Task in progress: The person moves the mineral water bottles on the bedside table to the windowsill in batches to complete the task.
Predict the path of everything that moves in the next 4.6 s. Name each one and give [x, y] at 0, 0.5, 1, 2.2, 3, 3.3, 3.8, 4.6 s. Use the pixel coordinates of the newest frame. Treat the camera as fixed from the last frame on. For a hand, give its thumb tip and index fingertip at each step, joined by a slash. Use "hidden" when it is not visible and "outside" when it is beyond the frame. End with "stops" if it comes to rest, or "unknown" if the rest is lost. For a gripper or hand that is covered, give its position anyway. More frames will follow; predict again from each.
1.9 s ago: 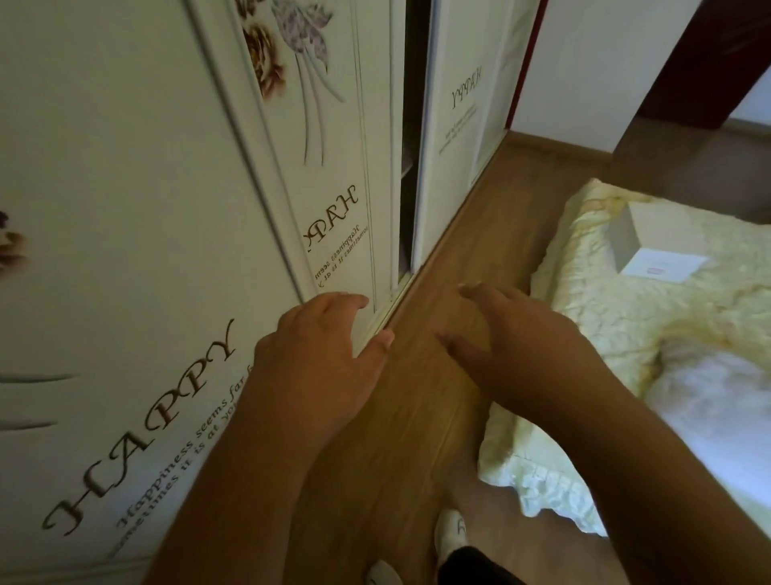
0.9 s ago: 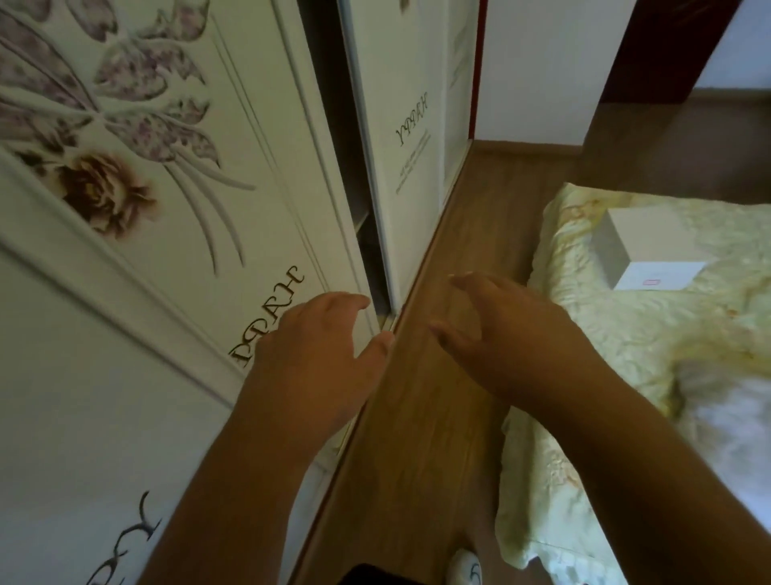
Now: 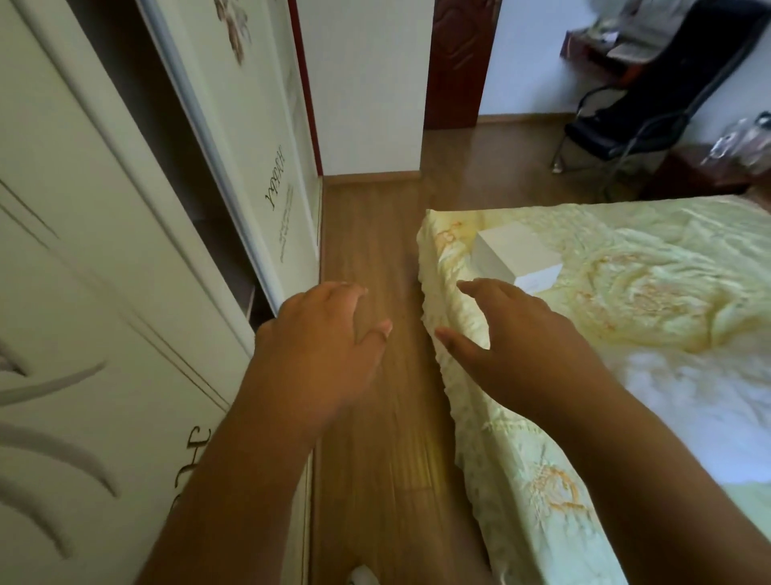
left hand: [389, 315]/[361, 284] [343, 292]/[320, 272] [378, 195]/[352, 181] [380, 111]/[366, 105] [353, 86]/[340, 84] [364, 60]/[351, 58] [375, 51]/[364, 50] [349, 39]/[343, 39]
right hand: [433, 322]/[456, 274] [382, 282]/[404, 250] [407, 187]/[419, 168] [413, 105]/[427, 96] [381, 85]/[392, 78] [390, 60]/[397, 53] [398, 46]/[405, 43] [367, 39]/[379, 37]

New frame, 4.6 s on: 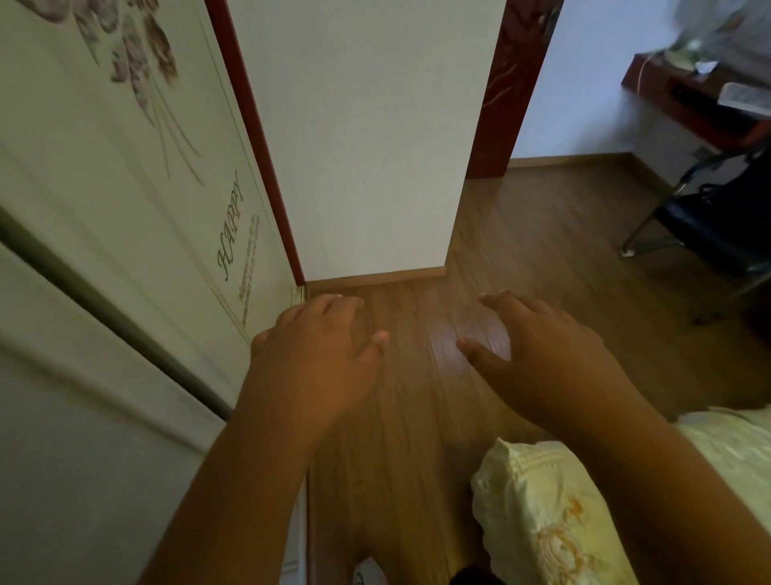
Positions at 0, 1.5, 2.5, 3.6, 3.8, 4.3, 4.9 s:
left hand: [385, 327]/[357, 292] [448, 120]/[436, 109] [560, 109]/[566, 102] [747, 106]/[758, 104] [760, 92]/outside outside outside
right hand: [452, 339]/[476, 291] [472, 120]/[494, 110] [577, 124]/[612, 125] outside outside outside outside

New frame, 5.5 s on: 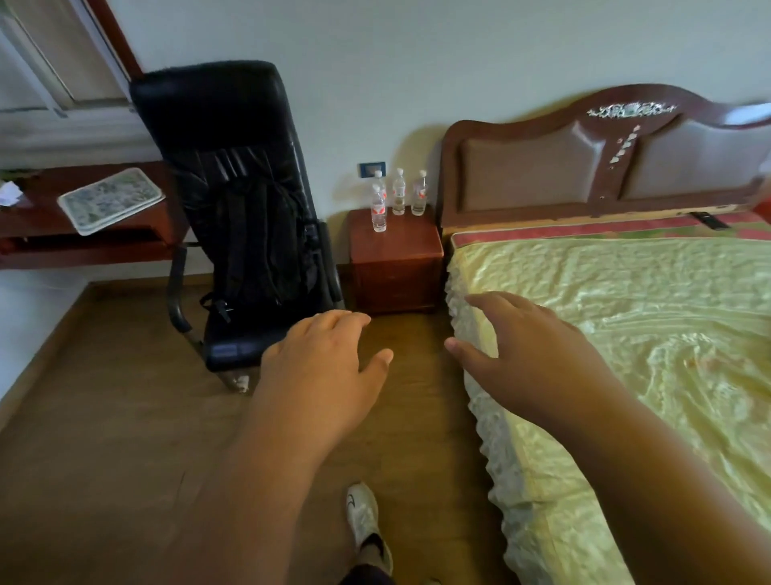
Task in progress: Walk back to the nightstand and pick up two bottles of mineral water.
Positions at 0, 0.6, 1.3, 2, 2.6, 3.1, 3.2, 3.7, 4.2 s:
left hand: [391, 344]/[370, 302] [361, 225]/[351, 204] [358, 164]/[348, 154] [394, 124]/[381, 120] [374, 94]/[368, 92] [346, 91]/[341, 90] [343, 91]/[337, 89] [347, 84]/[340, 83] [376, 105]/[366, 105]
right hand: [446, 334]/[465, 286] [402, 222]/[426, 198] [395, 160]/[412, 147] [421, 116]/[430, 109] [397, 89]/[410, 84] [372, 86]/[385, 84] [368, 86]/[381, 81] [376, 83]/[383, 78] [401, 103]/[405, 102]

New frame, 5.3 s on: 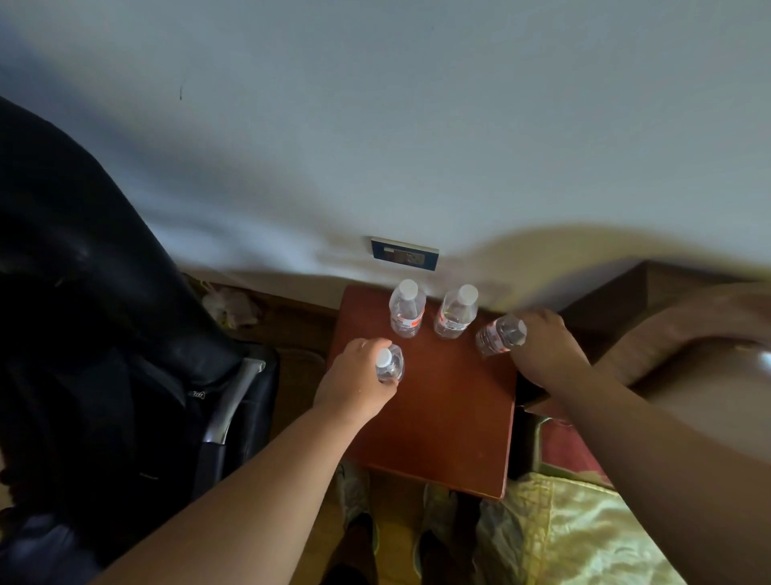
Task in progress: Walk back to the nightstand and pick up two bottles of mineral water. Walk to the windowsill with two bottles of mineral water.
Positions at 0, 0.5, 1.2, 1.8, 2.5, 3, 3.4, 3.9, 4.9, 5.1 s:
clear water bottle with white cap and red label: [388, 363] [391, 363] [397, 377] [402, 386] [365, 371] hidden hidden hidden hidden hidden
clear water bottle with white cap and red label: [501, 335] [485, 361] [457, 386] [454, 389] [503, 366] [450, 475] hidden hidden hidden hidden
left hand: [393, 381]/[391, 342] [390, 366]/[392, 344] [399, 391]/[396, 357] [404, 402]/[405, 369] [412, 482]/[343, 354] unknown
right hand: [513, 346]/[510, 322] [480, 360]/[487, 354] [451, 404]/[455, 365] [439, 400]/[449, 372] [491, 450]/[545, 326] unknown

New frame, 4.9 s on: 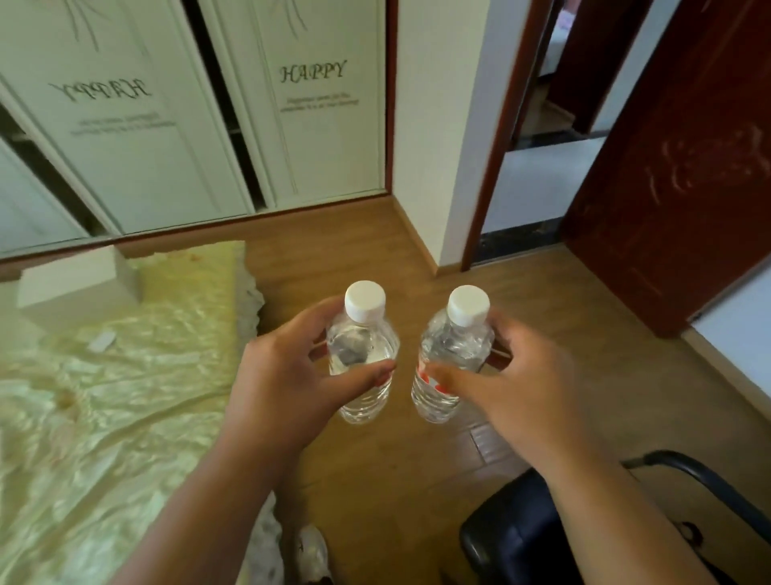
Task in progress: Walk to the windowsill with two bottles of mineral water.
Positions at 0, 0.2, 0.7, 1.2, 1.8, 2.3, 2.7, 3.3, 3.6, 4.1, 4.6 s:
clear water bottle with white cap and red label: [363, 356] [296, 348] [189, 292] [150, 255] [211, 171] [259, 134] [254, 128] [201, 90] [192, 90] [206, 56] [212, 51]
clear water bottle with white cap and red label: [452, 357] [394, 347] [299, 297] [245, 257] [277, 170] [311, 137] [300, 131] [249, 99] [241, 98] [245, 64] [244, 55]
left hand: [392, 379]/[360, 298] [327, 368]/[292, 290] [211, 303]/[187, 241] [170, 266]/[151, 214] [231, 176]/[204, 142] [275, 135]/[247, 110] [269, 128]/[249, 108] [214, 92]/[196, 72] [205, 92]/[186, 74] [218, 58]/[196, 42] [223, 52]/[200, 40]
right hand: [428, 373]/[464, 306] [367, 364]/[405, 293] [274, 311]/[311, 261] [223, 267]/[258, 229] [263, 177]/[282, 145] [299, 140]/[312, 116] [288, 133]/[303, 115] [236, 95]/[258, 91] [230, 98]/[246, 87] [237, 63]/[245, 51] [237, 55]/[242, 44]

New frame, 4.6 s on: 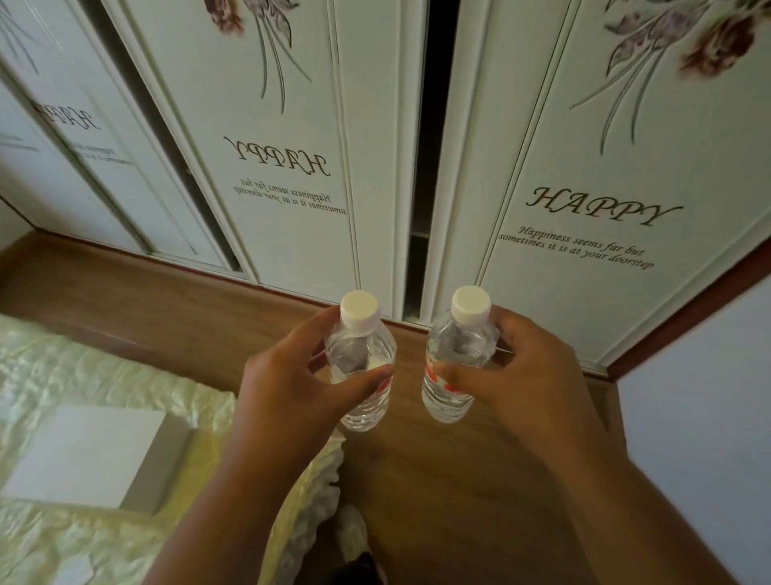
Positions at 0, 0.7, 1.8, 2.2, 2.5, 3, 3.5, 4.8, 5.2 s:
clear water bottle with white cap and red label: [361, 364] [318, 193] [258, 155] [186, 152] [138, 159] [86, 134] [67, 108] outside outside
clear water bottle with white cap and red label: [458, 357] [388, 200] [291, 144] [232, 143] [193, 150] [128, 122] [96, 97] outside outside
left hand: [389, 388]/[351, 307] [333, 201]/[316, 163] [280, 156]/[232, 136] [208, 149]/[161, 132] [164, 158]/[112, 141] [107, 129]/[55, 121] [85, 103]/[38, 96] outside outside
right hand: [438, 366]/[471, 303] [375, 201]/[399, 174] [289, 151]/[274, 131] [229, 151]/[216, 127] [189, 157]/[179, 136] [123, 123]/[109, 112] [93, 98]/[77, 87] outside outside

